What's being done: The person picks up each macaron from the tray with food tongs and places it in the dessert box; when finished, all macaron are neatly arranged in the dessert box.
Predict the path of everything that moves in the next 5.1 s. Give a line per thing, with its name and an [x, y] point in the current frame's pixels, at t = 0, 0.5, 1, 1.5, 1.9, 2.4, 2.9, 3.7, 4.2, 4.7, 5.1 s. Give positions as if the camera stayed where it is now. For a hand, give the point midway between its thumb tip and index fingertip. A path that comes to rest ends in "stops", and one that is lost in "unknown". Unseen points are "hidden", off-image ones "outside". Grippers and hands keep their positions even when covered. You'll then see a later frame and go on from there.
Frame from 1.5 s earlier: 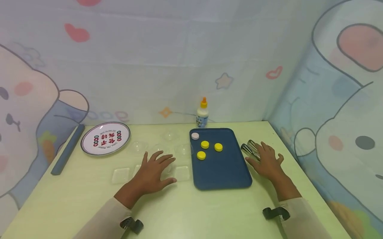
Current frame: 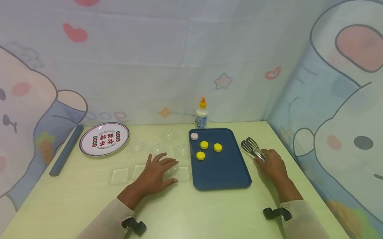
metal food tongs: [267, 163] [262, 157] [252, 156] [245, 157] [243, 158] [243, 158] [244, 157] [234, 159] [224, 165] [217, 169] [213, 171]
yellow macaron: [218, 147] [218, 147] [218, 147] [218, 147] [218, 147] [219, 146] [219, 145] [207, 146] [195, 156] [187, 162] [183, 167]
right hand: [253, 153] [245, 147] [235, 147] [229, 149] [228, 150] [229, 150] [228, 149] [218, 152] [208, 159] [201, 163] [196, 167]

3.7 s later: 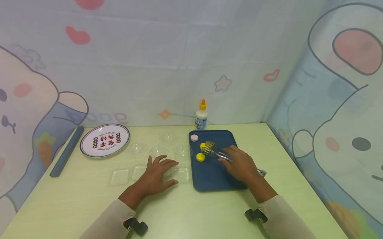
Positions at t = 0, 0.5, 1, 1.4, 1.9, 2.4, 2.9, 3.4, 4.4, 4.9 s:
metal food tongs: [233, 160] [224, 166] [217, 170] [213, 172] [210, 172] [209, 172] [211, 171] [219, 168] [228, 165] [227, 165]
yellow macaron: [207, 147] [195, 157] [187, 163] [183, 168] [181, 171] [181, 172] stops
left hand: [177, 168] [177, 168] [178, 169] [178, 168] [178, 168] [178, 168] [176, 167] [162, 164] stops
right hand: [218, 153] [208, 160] [201, 165] [196, 168] [193, 170] [193, 170] [195, 168] [202, 161] [214, 157] [212, 158]

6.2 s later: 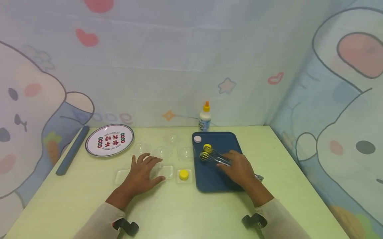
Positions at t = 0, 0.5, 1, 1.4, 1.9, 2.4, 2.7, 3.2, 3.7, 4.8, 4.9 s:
metal food tongs: [232, 165] [227, 164] [217, 165] [207, 165] [199, 166] [194, 167] [193, 168] [193, 168] [199, 165] [223, 158] [225, 158]
yellow macaron: [205, 155] [199, 155] [189, 157] [180, 159] [170, 162] [166, 165] [165, 167] [166, 171] stops
left hand: [163, 165] [163, 165] [163, 165] [163, 165] [164, 165] [164, 165] [164, 165] [163, 165] [160, 164] [146, 166] [146, 166]
right hand: [216, 159] [212, 158] [202, 160] [194, 162] [185, 163] [180, 164] [179, 165] [179, 165] [185, 161] [209, 151] [212, 151]

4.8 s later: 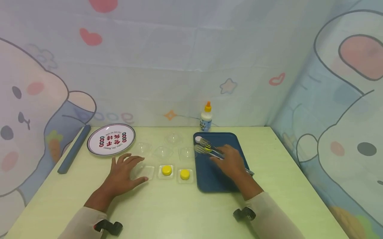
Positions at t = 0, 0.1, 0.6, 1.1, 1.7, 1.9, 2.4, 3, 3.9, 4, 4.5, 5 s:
metal food tongs: [224, 159] [226, 158] [232, 157] [234, 156] [234, 152] [233, 151] [232, 150] [225, 152] [206, 154] [204, 154] [194, 157] [185, 159]
yellow macaron: [208, 149] [208, 149] [208, 149] [208, 149] [210, 147] [209, 147] [209, 147] [200, 145] [180, 148] [178, 148] [166, 153] [157, 157]
right hand: [210, 151] [213, 151] [219, 149] [221, 148] [218, 146] [218, 146] [216, 146] [210, 146] [194, 150] [192, 150] [182, 153] [173, 156]

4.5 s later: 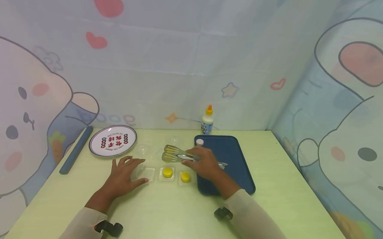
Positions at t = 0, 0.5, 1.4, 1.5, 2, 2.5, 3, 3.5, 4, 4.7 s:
metal food tongs: [195, 159] [186, 161] [173, 166] [172, 166] [170, 167] [170, 167] [179, 164] [184, 162] [187, 161] [197, 157]
yellow macaron: [168, 155] [159, 159] [146, 168] [146, 169] [147, 171] stops
left hand: [147, 166] [147, 167] [146, 163] [146, 163] [147, 164] [146, 163] [136, 166] [131, 169] [129, 166] [130, 166]
right hand: [183, 156] [174, 158] [162, 164] [161, 165] [160, 165] [161, 165] [167, 161] [173, 159] [176, 157] [186, 152]

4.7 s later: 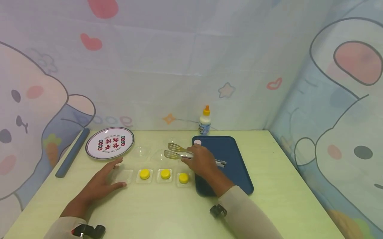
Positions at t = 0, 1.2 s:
metal food tongs: [195, 157] [217, 146]
right hand: [183, 153] [205, 140]

